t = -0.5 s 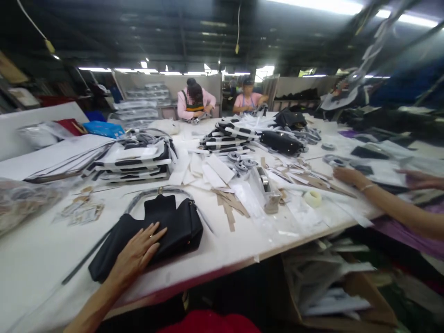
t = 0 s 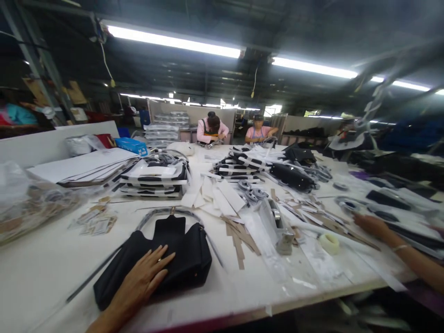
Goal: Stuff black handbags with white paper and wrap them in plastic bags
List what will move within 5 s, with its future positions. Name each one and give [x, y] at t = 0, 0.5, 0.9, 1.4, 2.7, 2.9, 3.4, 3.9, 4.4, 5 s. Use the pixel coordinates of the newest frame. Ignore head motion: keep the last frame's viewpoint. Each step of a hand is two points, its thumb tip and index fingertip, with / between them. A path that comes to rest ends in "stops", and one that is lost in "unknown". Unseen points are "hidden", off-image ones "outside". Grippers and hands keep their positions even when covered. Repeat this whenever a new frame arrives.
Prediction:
white tissue paper sheet: hidden hidden [143, 256] [154, 255] [158, 254] [159, 249] [153, 251] [159, 251] [154, 253] [159, 253]
left hand: [164, 271]/[173, 254] [165, 272]/[172, 256] [158, 273]/[168, 263] [148, 279]/[155, 287] [135, 290]/[139, 283] [134, 285]/[139, 284] [129, 290]/[135, 285] [128, 297]/[136, 288] [148, 266]/[158, 263] [153, 271]/[158, 269]

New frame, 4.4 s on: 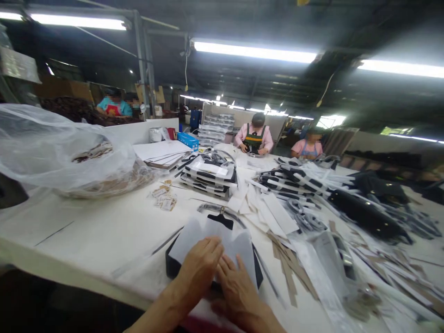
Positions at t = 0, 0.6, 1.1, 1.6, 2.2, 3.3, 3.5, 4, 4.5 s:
white rectangular foam pad: hidden hidden hidden hidden hidden [280, 210] [274, 207] [272, 209] [211, 230]
left hand: [212, 256]/[220, 257] [211, 262]/[214, 261] [213, 261]/[211, 267] [213, 266]/[213, 268] [211, 267]/[211, 268] [224, 252]/[228, 247] [224, 252]/[228, 247] [226, 253]/[228, 247] [228, 255]/[228, 249]
right hand: [211, 309]/[210, 260] [214, 288]/[211, 258] [214, 290]/[210, 261] [216, 287]/[210, 264] [209, 302]/[211, 260] [240, 244]/[239, 234] [274, 215]/[277, 209] [284, 216]/[286, 215] [243, 242]/[226, 225]

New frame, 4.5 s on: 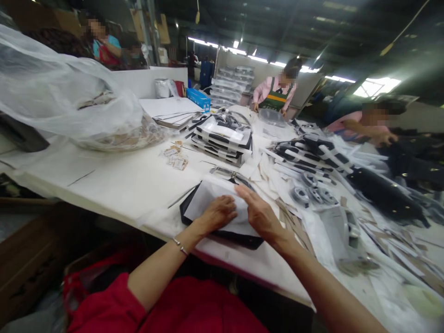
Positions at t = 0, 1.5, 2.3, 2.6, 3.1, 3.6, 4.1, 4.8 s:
white rectangular foam pad: [225, 191] [217, 211] [225, 216] [221, 211] [288, 221] [257, 201] stops
left hand: [237, 213]/[237, 208] [224, 232]/[224, 212] [224, 221]/[223, 217] [222, 224]/[219, 227] [220, 223]/[226, 222] [225, 216]/[227, 215] [231, 206]/[227, 196] [232, 205]/[225, 197]
right hand: [255, 205]/[239, 188] [231, 226]/[221, 214] [224, 236]/[226, 216] [229, 226]/[229, 215] [291, 202]/[291, 199] [226, 200]/[225, 197] [232, 194]/[233, 200] [230, 194]/[233, 199]

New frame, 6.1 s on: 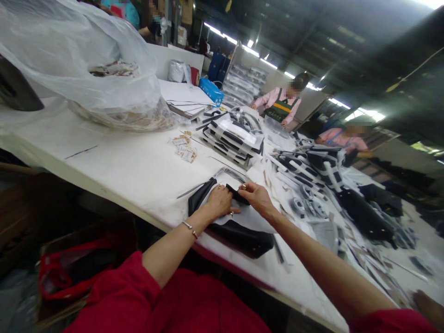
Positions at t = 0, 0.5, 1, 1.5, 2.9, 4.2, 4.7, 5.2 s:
black handbag: [230, 218] [227, 216] [227, 223] [230, 222] [233, 219] [236, 210] stops
white tissue paper sheet: [234, 214] [228, 212] [226, 217] [228, 215] [233, 213] [236, 207] [232, 208] [235, 206]
white rectangular foam pad: [281, 205] [281, 205] [281, 205] [281, 205] [281, 205] [290, 222] [305, 205] [252, 219]
left hand: [240, 211]/[229, 197] [233, 211]/[224, 202] [227, 240]/[231, 236] [222, 224]/[226, 225] [225, 235]/[237, 226] [216, 219]/[236, 220] [215, 220]/[236, 219] [221, 227]/[228, 223]
right hand: [239, 192]/[240, 191] [237, 211]/[236, 211] [234, 220]/[230, 218] [237, 225]/[230, 225] [237, 242]/[236, 221] [276, 233]/[281, 220] [266, 202]/[257, 190] [234, 225]/[230, 210]

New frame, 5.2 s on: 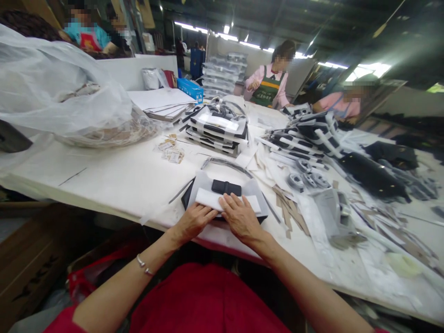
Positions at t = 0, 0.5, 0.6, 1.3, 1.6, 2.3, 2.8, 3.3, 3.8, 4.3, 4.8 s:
white rectangular foam pad: [226, 202] [227, 200] [228, 199] [229, 202] [233, 196] [229, 201] [229, 202] [228, 193] [229, 196] stops
left hand: [213, 217]/[219, 212] [213, 222]/[225, 216] [214, 219]/[225, 208] [218, 213]/[224, 206] [216, 206]/[223, 204] [187, 200]/[197, 200] [220, 222]/[227, 201] [225, 196]/[228, 190] [223, 202]/[231, 195] [218, 206]/[229, 198] [216, 207]/[234, 194]
right hand: [225, 212]/[220, 200] [225, 212]/[219, 202] [225, 212]/[220, 201] [226, 229]/[224, 202] [232, 209]/[229, 195] [232, 208]/[226, 199] [231, 210]/[226, 202] [233, 200]/[231, 195] [232, 201]/[231, 200] [234, 216]/[233, 205] [309, 219]/[309, 218]

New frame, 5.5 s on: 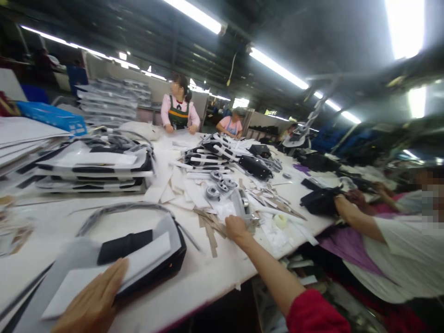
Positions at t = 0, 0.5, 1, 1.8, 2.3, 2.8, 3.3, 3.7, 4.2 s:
black handbag: hidden hidden [113, 269] [117, 269] [108, 248] [96, 249] [115, 270] [123, 271] [126, 269]
white tissue paper sheet: hidden hidden [109, 265] [114, 264] [30, 297] outside [109, 263] [120, 267] [119, 267]
white rectangular foam pad: hidden hidden [116, 269] [119, 269] [46, 277] [30, 283] [110, 269] [120, 274] [121, 273]
clear plastic strip: [225, 213] [229, 208] [229, 209] [222, 222] outside [161, 325] outside stops
right hand: [230, 223]/[229, 225] [227, 224]/[226, 224] [231, 220]/[232, 220] [227, 207]/[226, 212] [167, 318]/[159, 331] [165, 267]/[168, 242] [174, 222]/[171, 217] [166, 208]/[165, 208] [158, 209]/[157, 210]

